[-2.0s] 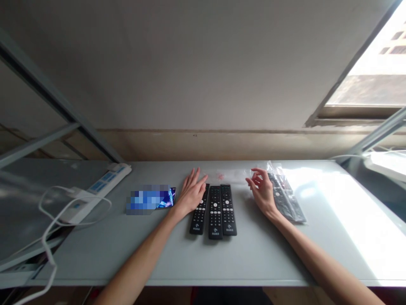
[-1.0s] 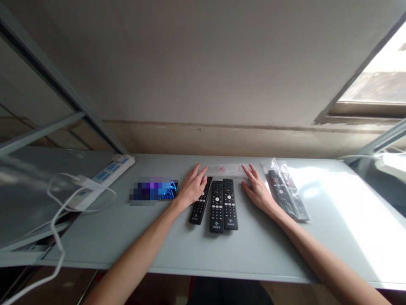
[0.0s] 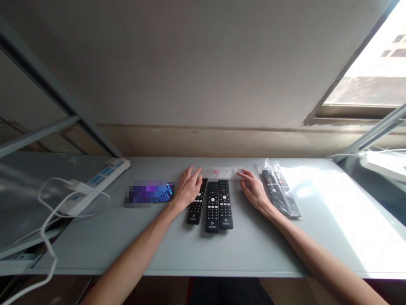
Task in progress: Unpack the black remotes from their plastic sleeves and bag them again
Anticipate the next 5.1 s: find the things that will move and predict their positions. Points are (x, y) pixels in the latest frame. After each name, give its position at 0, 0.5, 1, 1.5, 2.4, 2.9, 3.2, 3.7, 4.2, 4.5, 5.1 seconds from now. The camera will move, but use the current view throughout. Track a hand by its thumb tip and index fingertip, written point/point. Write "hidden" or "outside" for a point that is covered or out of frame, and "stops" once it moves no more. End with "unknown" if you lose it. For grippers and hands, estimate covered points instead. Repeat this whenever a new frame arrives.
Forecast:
black remote control: (275, 193) (275, 193) (272, 190) (270, 187) (221, 172) (217, 174) (221, 172) (219, 169) (229, 186) (243, 196) (243, 208)
clear plastic sleeve: (273, 189) (273, 189) (273, 189) (268, 180) (212, 169) (211, 172) (220, 172) (244, 155) (270, 141) (255, 163) (250, 167)
left hand: (201, 176)/(202, 168) (201, 175)/(201, 167) (200, 174)/(202, 172) (205, 177)/(211, 174) (201, 173)/(211, 178) (201, 169)/(205, 168) (202, 170)/(201, 172) (203, 171)/(204, 174) (230, 199)/(226, 166) (242, 205)/(250, 198) (240, 208)/(243, 205)
right hand: (242, 180)/(235, 173) (243, 181)/(238, 167) (255, 188)/(253, 169) (268, 200)/(271, 189) (230, 185)/(231, 165) (238, 175)/(234, 185) (244, 171)/(243, 182) (268, 144)/(261, 145) (295, 156)/(295, 155) (274, 163)/(272, 162) (265, 168)/(261, 164)

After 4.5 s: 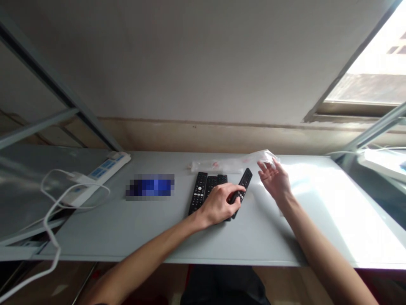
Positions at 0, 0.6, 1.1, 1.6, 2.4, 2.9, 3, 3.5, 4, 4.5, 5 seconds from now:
black remote control: (241, 190) (241, 202) (237, 198) (237, 197) (237, 197) (237, 197) (237, 197) (237, 197) (237, 197) (238, 202) (236, 201)
clear plastic sleeve: (254, 158) (248, 162) (246, 165) (243, 152) (220, 167) stops
left hand: (240, 198)/(248, 192) (238, 202)/(241, 199) (243, 213)/(246, 197) (243, 210)/(245, 194) (241, 202)/(242, 183) (226, 184)/(228, 173) (222, 182)/(224, 172) (211, 176)/(213, 167) (208, 176)/(211, 169) (211, 179)/(211, 169) (213, 181)/(213, 171)
right hand: (272, 158)/(271, 158) (263, 163)/(259, 159) (266, 163)/(265, 162) (269, 143)/(256, 135) (240, 162)/(246, 170) (243, 162)/(246, 156) (242, 163)/(246, 155) (235, 168)/(230, 161) (233, 169)/(228, 165) (227, 179)/(232, 187) (225, 181)/(226, 184)

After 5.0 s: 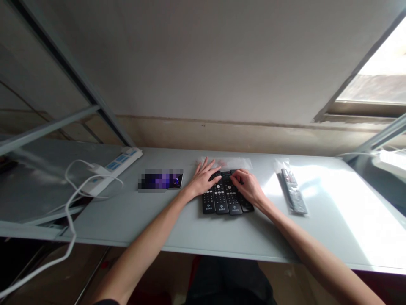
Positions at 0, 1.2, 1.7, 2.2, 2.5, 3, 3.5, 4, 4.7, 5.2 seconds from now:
black remote control: (292, 191) (228, 169) (228, 167) (228, 161) (223, 156) (217, 158) (208, 150) (207, 153) (232, 167) (259, 181)
clear plastic sleeve: (291, 186) (225, 165) (225, 162) (232, 156) (232, 141) (253, 148) (237, 157) (223, 156) stops
left hand: (221, 177)/(221, 168) (220, 164)/(221, 165) (215, 160)/(215, 155) (208, 157)/(210, 158) (208, 155)/(210, 159) (208, 157)/(206, 160) (208, 158)/(210, 153) (207, 159)/(206, 155) (224, 170)/(227, 164) (226, 182)/(231, 179)
right hand: (233, 177)/(234, 181) (241, 178)/(238, 159) (250, 166)/(245, 176) (256, 149)/(257, 159) (254, 127)/(255, 137) (280, 138)/(281, 145) (260, 151)/(261, 159) (249, 161)/(248, 153) (236, 166)/(232, 172) (254, 169)/(262, 178)

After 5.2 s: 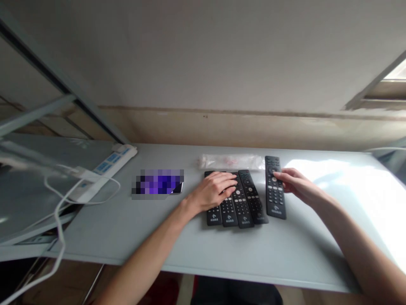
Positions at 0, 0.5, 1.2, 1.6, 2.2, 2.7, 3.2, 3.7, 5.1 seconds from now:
black remote control: (275, 186) (274, 198) (281, 200) (282, 202) (294, 233) stops
left hand: (235, 189)/(241, 184) (233, 194)/(241, 189) (232, 191)/(240, 187) (219, 178)/(223, 183) (209, 181)/(209, 185) (210, 184)/(207, 186) (210, 186)/(205, 185) (210, 185)/(205, 183) (211, 181)/(210, 187)
right hand: (271, 174)/(278, 182) (263, 188)/(283, 197) (263, 178)/(281, 191) (271, 180)/(277, 187) (281, 183)/(293, 187) (280, 184)/(291, 184) (278, 185)/(291, 186) (276, 182)/(283, 188) (242, 175)/(236, 163)

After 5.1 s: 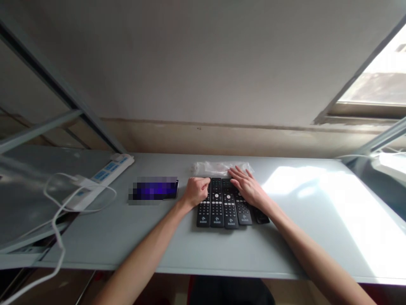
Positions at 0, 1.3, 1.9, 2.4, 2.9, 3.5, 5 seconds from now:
clear plastic sleeve: (222, 169) (215, 178) (208, 180) (202, 182) (200, 182) stops
left hand: (204, 187)/(203, 192) (201, 178)/(220, 164) (223, 188)/(230, 177) (222, 186)/(224, 188) (224, 189)/(224, 191) (224, 194)/(230, 190) (221, 190)/(222, 193)
right hand: (231, 181)/(226, 170) (233, 187)/(235, 198) (228, 196)/(227, 200) (233, 196)/(222, 197) (228, 201)/(220, 201) (221, 210)/(217, 207) (241, 208)/(230, 202)

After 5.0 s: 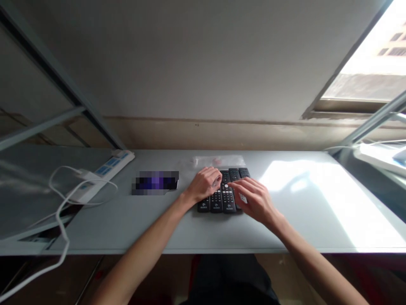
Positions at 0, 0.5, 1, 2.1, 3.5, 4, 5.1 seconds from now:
black remote control: (247, 180) (251, 190) (266, 189) (240, 174) (230, 174) (239, 167) (220, 176)
clear plastic sleeve: (197, 172) (197, 173) (198, 168) (199, 168) (195, 169) (202, 169) (209, 176)
left hand: (219, 179)/(220, 182) (217, 176)/(217, 179) (218, 174)/(215, 178) (222, 175)/(219, 175) (227, 181)/(224, 167) (223, 177)/(221, 161) (230, 182)/(227, 170)
right hand: (237, 192)/(227, 187) (256, 206)/(259, 195) (284, 195)/(281, 195) (256, 164)/(259, 174) (246, 173)/(248, 173) (264, 161)/(261, 162) (240, 179)/(228, 178)

